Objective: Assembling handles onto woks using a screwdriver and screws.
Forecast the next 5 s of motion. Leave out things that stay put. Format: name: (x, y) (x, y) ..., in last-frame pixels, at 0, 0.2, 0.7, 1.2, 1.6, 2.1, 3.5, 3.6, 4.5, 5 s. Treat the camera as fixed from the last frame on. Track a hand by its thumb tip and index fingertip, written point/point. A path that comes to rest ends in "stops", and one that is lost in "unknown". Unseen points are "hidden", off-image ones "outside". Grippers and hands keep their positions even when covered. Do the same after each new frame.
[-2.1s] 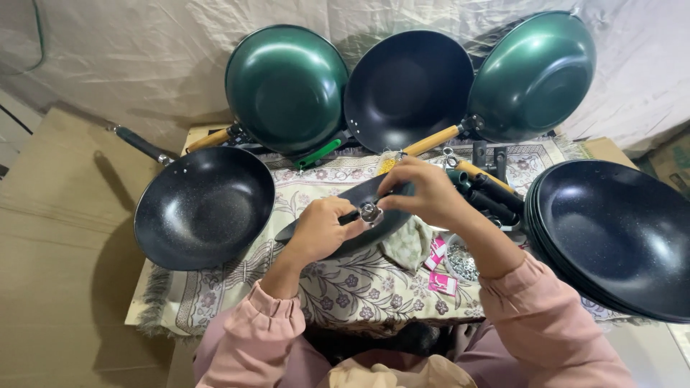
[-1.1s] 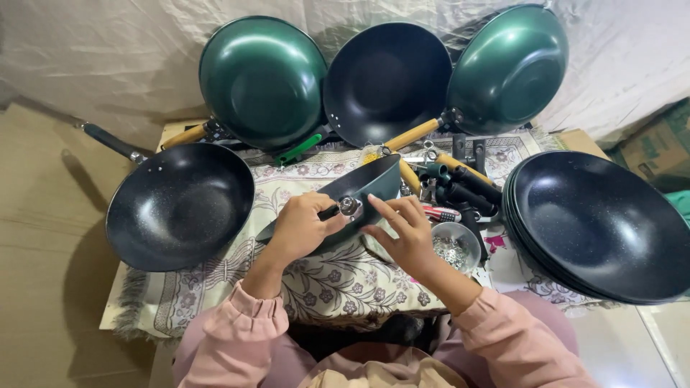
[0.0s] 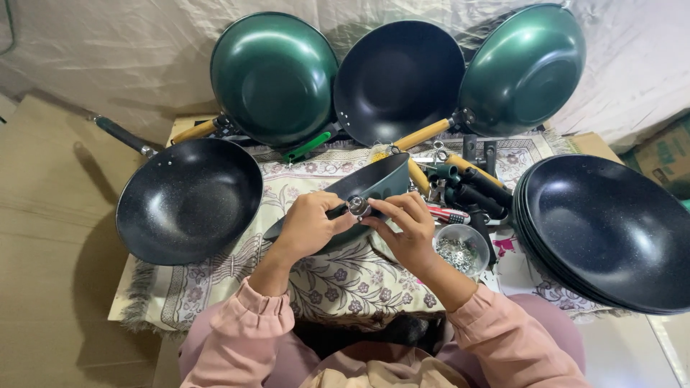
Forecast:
silver metal handle bracket: (359, 206) (359, 206) (346, 205) (345, 207) (349, 207) (347, 205) (348, 209) stops
small silver screw: hidden hidden hidden hidden hidden (420, 213) (351, 223) stops
left hand: (362, 210)/(340, 231) (359, 211)/(340, 230) (353, 215)/(322, 228) (351, 212)/(321, 233) (354, 211)/(325, 231) (347, 211)/(328, 229) (354, 209)/(328, 233) stops
right hand: (363, 213)/(368, 200) (366, 213)/(370, 199) (456, 244)/(452, 243) (446, 259)/(452, 258) (447, 261)/(448, 258) (419, 232)/(421, 225) (356, 221)/(356, 217) stops

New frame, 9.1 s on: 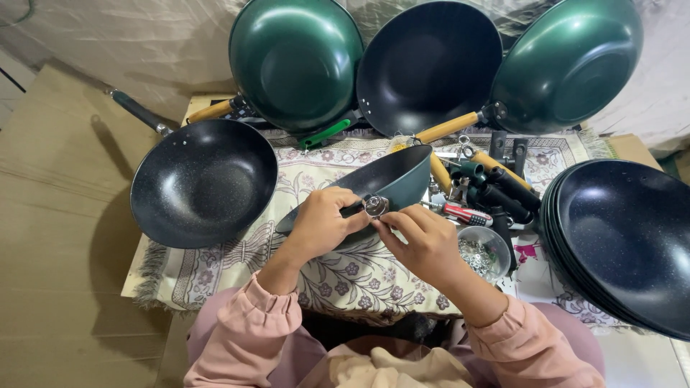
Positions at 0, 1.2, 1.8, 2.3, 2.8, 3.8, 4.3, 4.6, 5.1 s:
left hand: (378, 207)/(359, 223) (377, 206)/(360, 222) (380, 206)/(359, 223) (378, 206)/(358, 224) (379, 211)/(359, 229) (375, 214)/(373, 205) (375, 215)/(374, 195) stops

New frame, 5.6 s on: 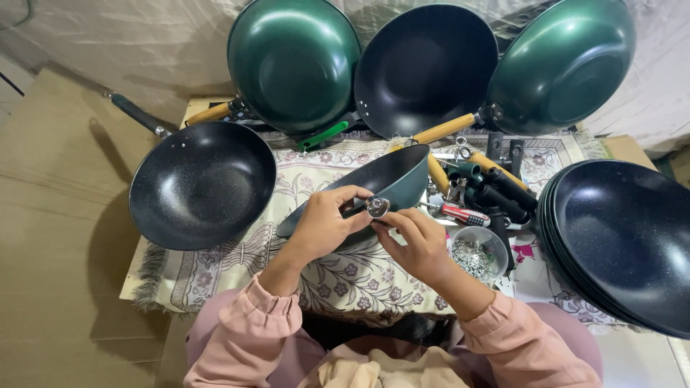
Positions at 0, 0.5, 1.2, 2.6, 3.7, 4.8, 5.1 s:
silver metal handle bracket: (377, 207) (380, 207) (379, 208) (379, 211) (389, 220) stops
left hand: (373, 216)/(373, 200) (375, 217)/(374, 200) (373, 217)/(372, 203) (372, 218)/(375, 205) (377, 233)/(382, 209) (374, 234)/(381, 210) (376, 223)/(378, 217)
right hand: (379, 218)/(380, 213) (380, 221)/(385, 221) (380, 219)/(384, 220) (380, 222)/(386, 222) (392, 211)/(395, 201) (396, 214)/(394, 199) (396, 214)/(396, 200)

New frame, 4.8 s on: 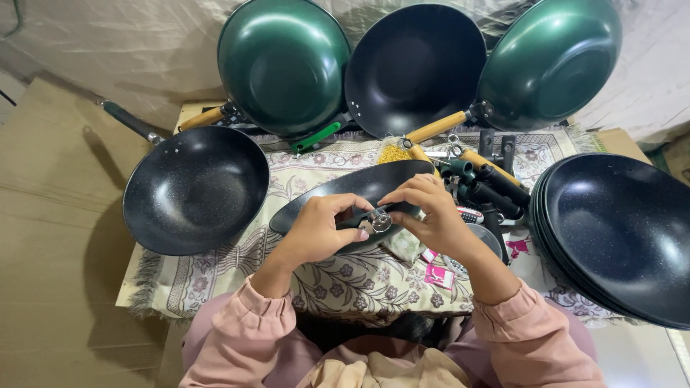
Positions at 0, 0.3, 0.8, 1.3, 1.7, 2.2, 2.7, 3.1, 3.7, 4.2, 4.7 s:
silver metal handle bracket: (377, 221) (380, 221) (381, 209) (379, 206) (378, 205) (376, 203) (374, 202) (373, 203) (401, 233) (435, 256) (434, 250)
left hand: (364, 236)/(370, 212) (365, 226)/(368, 220) (370, 214)/(367, 212) (369, 208)/(364, 212) (369, 208)/(363, 212) (367, 206)/(362, 211) (363, 204)/(360, 210) (362, 206)/(359, 211) (388, 234)/(384, 230) (412, 257)/(407, 260) (419, 236)/(420, 237)
right hand: (385, 216)/(383, 202) (386, 217)/(385, 203) (426, 199)/(429, 177) (460, 248)/(460, 245) (458, 255)/(458, 252) (458, 252)/(467, 247) (458, 251)/(469, 245) (465, 253)/(466, 246) (469, 253)/(466, 249) (466, 251)/(468, 251) (464, 249)/(465, 248)

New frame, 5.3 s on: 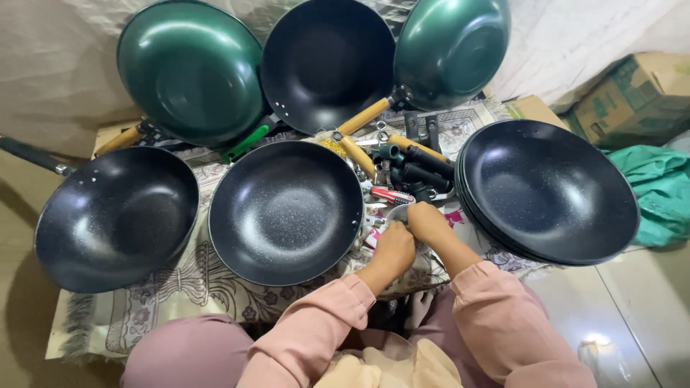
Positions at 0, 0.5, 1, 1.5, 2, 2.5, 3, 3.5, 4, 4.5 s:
small silver screw: hidden hidden hidden hidden (386, 208) (338, 226) (342, 220) (343, 222) (356, 228) (358, 230)
left hand: (408, 240)/(405, 240) (407, 236)/(403, 239) (408, 234)/(408, 237) (413, 233)/(418, 213) (386, 234)/(385, 211) (336, 227)/(330, 209) (340, 220)/(340, 220) (342, 224)/(343, 219) (351, 236)/(352, 230) (355, 238)/(356, 232)
right hand: (416, 219)/(417, 223) (412, 222)/(412, 226) (420, 230)/(416, 230) (428, 224)/(417, 223) (390, 216)/(387, 210) (341, 230)/(340, 224) (346, 223)/(345, 219) (348, 225)/(348, 223) (362, 226)/(371, 210) (362, 228)/(371, 199)

